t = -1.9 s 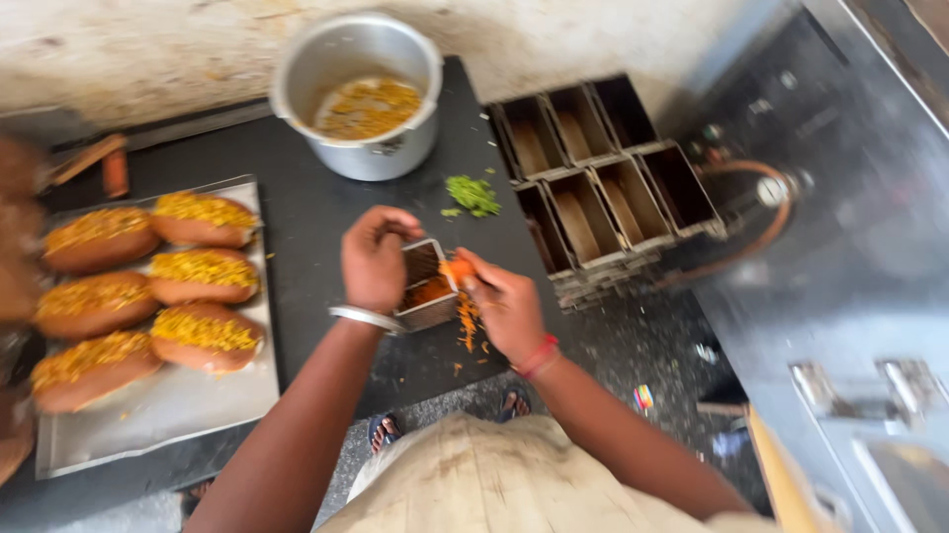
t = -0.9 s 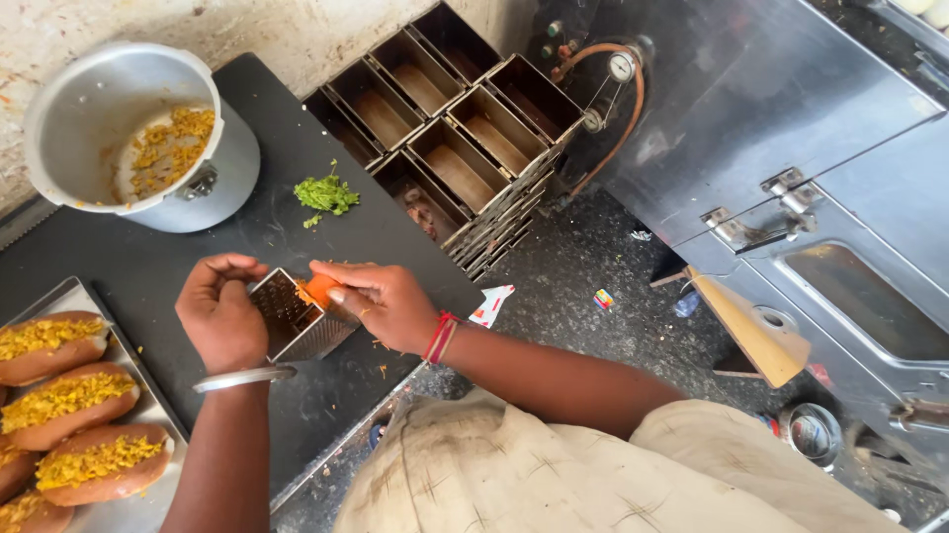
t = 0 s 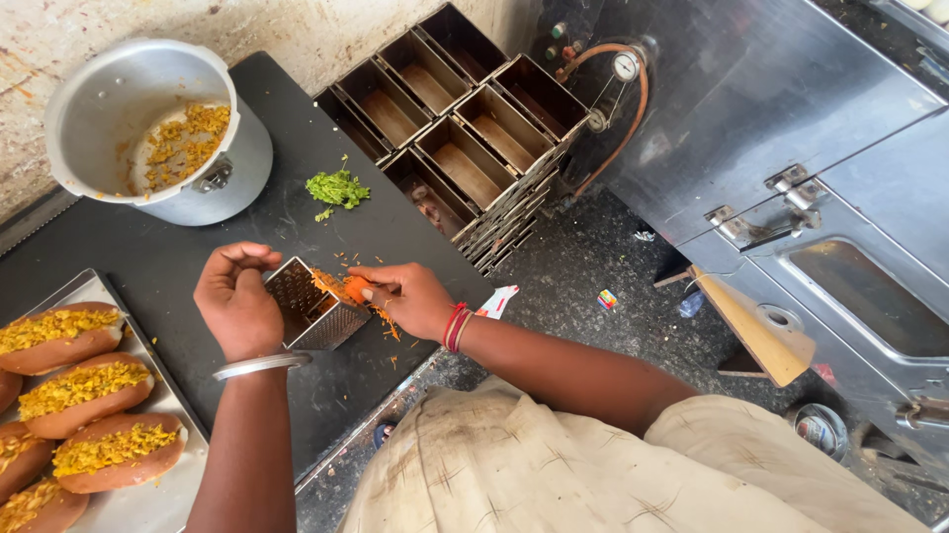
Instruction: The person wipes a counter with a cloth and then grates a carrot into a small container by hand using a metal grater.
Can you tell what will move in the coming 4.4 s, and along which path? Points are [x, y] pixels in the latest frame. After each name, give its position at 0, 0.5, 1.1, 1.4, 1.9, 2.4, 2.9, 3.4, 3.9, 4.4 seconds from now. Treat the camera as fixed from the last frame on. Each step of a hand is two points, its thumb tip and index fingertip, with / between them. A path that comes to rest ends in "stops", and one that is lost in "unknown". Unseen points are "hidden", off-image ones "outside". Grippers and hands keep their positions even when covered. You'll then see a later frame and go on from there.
orange carrot piece: [356, 287] [362, 288] [347, 284] [340, 273] [345, 278] [343, 276] [350, 278] [338, 272] stops
right hand: [364, 294]/[349, 270] [367, 292]/[354, 267] [350, 291]/[336, 270] [343, 283]/[331, 262] stops

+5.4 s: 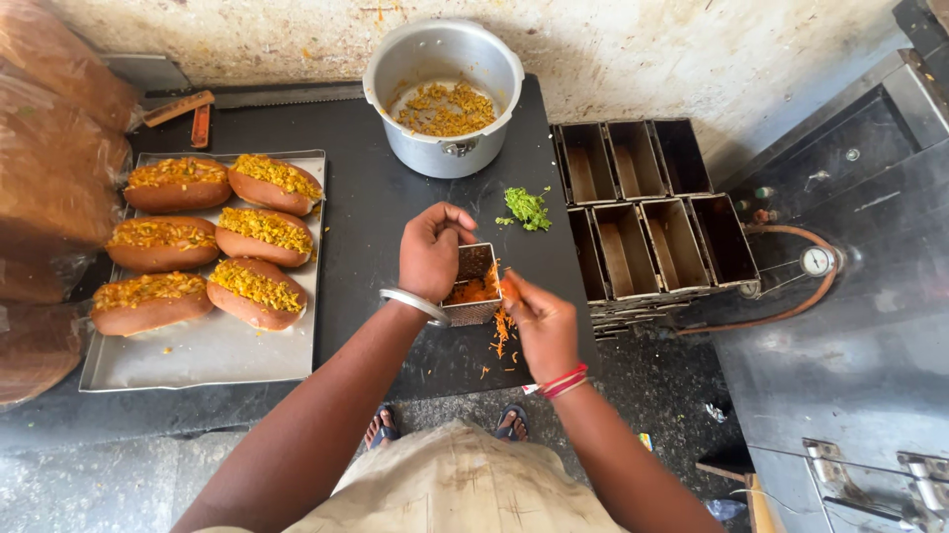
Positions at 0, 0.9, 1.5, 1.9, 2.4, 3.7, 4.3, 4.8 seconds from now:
orange carrot piece: [509, 289] [503, 277] [506, 274] [507, 260] [505, 270] [500, 270] [503, 275] [504, 282]
right hand: [505, 296]/[509, 270] [503, 285]/[504, 260] [507, 280]/[505, 265] [512, 274]/[512, 255] [502, 282]/[502, 250] [507, 290]/[502, 265] [512, 289]/[504, 268] [507, 281]/[500, 271]

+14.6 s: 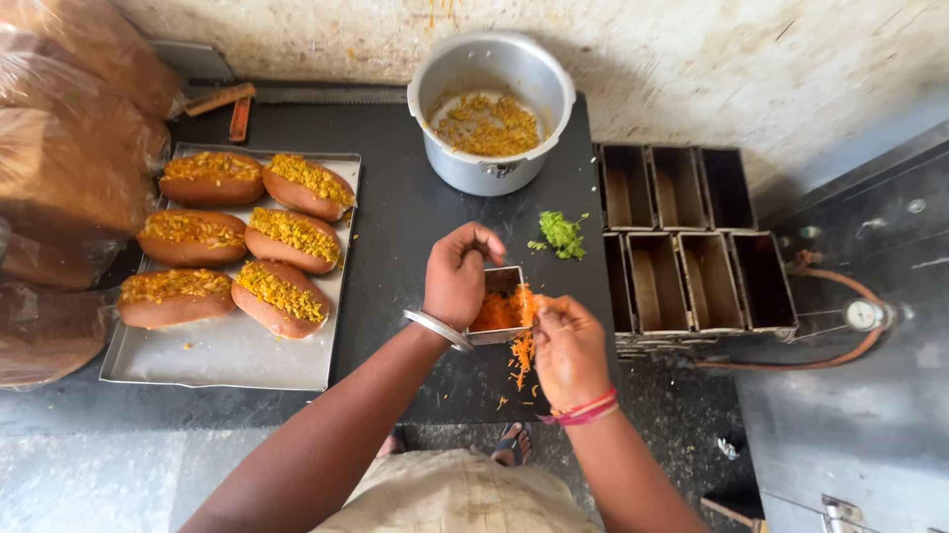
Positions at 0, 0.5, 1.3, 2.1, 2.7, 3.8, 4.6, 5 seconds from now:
right hand: [540, 309]/[539, 314] [542, 308]/[545, 312] [533, 301]/[527, 306] [534, 296]/[531, 298] [538, 303]/[532, 295] [525, 315]/[530, 284] [551, 310]/[541, 284] [534, 311]/[531, 290]

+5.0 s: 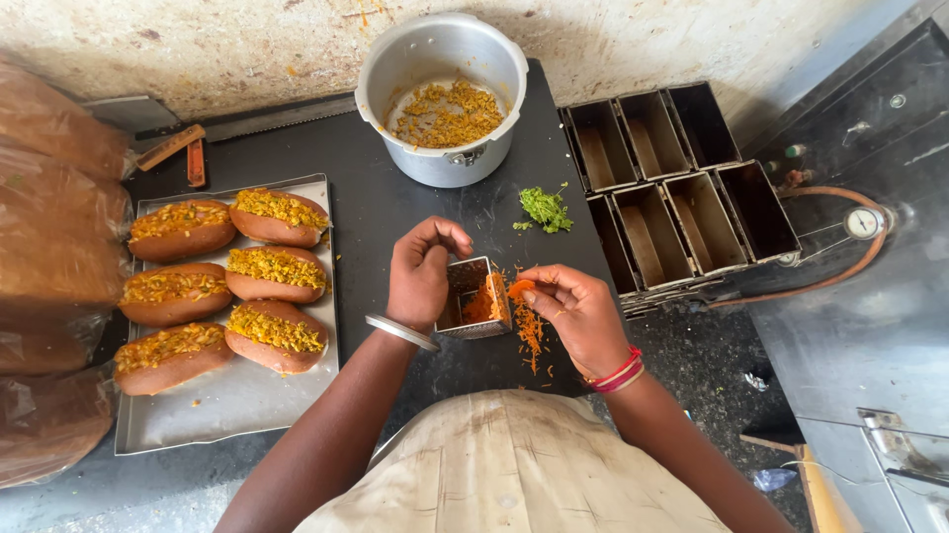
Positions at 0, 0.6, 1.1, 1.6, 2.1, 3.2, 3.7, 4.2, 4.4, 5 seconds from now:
right hand: [528, 298]/[520, 278] [517, 292]/[516, 285] [525, 294]/[522, 284] [521, 291]/[518, 287] [518, 293]/[512, 290] [518, 295]/[518, 293] [526, 296]/[526, 299] [522, 296]/[520, 295] stops

